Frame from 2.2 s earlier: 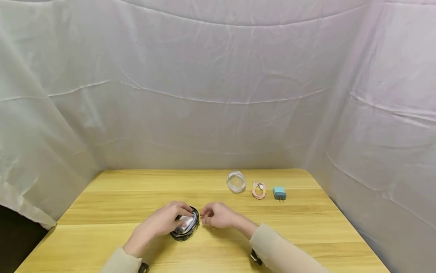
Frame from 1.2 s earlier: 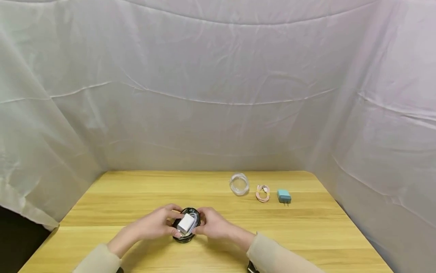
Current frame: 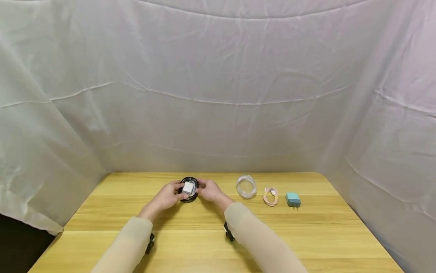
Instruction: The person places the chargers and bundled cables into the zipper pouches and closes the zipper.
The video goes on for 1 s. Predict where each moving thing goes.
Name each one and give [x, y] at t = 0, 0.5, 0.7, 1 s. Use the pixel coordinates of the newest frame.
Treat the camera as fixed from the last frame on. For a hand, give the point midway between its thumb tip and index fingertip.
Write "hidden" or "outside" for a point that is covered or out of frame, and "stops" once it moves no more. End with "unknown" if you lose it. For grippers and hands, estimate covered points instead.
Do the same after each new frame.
left hand: [187, 190] [186, 186] [187, 185] [191, 181]
right hand: [197, 185] [199, 183] [200, 183] [207, 181]

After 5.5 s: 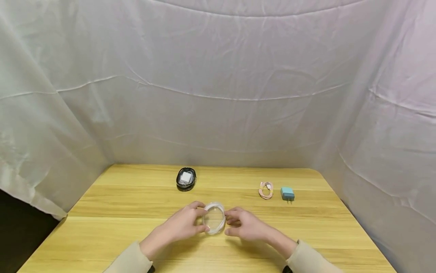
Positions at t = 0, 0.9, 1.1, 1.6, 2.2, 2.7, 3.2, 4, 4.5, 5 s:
coiled pink cable: [266, 190] [266, 190] [266, 190] [266, 190] [266, 190] [265, 190] [263, 192] [243, 202] [231, 209] [225, 214]
left hand: [210, 221] [218, 216] [222, 216] [224, 224] [225, 225] [225, 224] [224, 219] [222, 214] stops
right hand: [225, 222] [242, 200] [253, 192] [268, 187] [267, 189] [265, 190] [263, 192] [244, 202] [233, 209] [226, 214]

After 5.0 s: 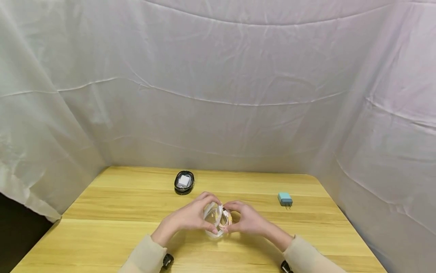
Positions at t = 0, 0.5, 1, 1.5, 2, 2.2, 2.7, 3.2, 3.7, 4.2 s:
coiled pink cable: [224, 218] [221, 223] [220, 223] [220, 224] [219, 224] [219, 224] [217, 224] stops
right hand: [224, 218] [219, 222] [217, 222] [219, 222] [222, 222] [220, 222] [218, 225] [220, 229] [223, 232] [224, 234]

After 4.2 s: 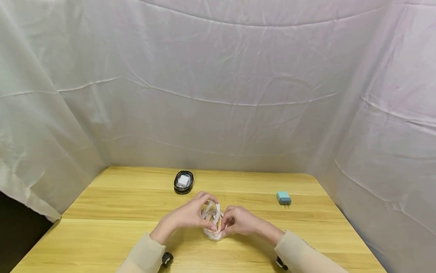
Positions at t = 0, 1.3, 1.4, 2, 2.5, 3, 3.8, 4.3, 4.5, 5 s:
right hand: [223, 233] [223, 232] [223, 233] [221, 230] [235, 211] [264, 193] [282, 196] [282, 196] [280, 196] [274, 198]

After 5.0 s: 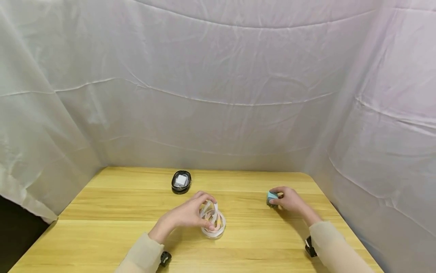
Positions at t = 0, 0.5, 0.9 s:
teal wall charger: [273, 199] [257, 200] [241, 205]
right hand: [271, 197] [256, 197] [239, 203]

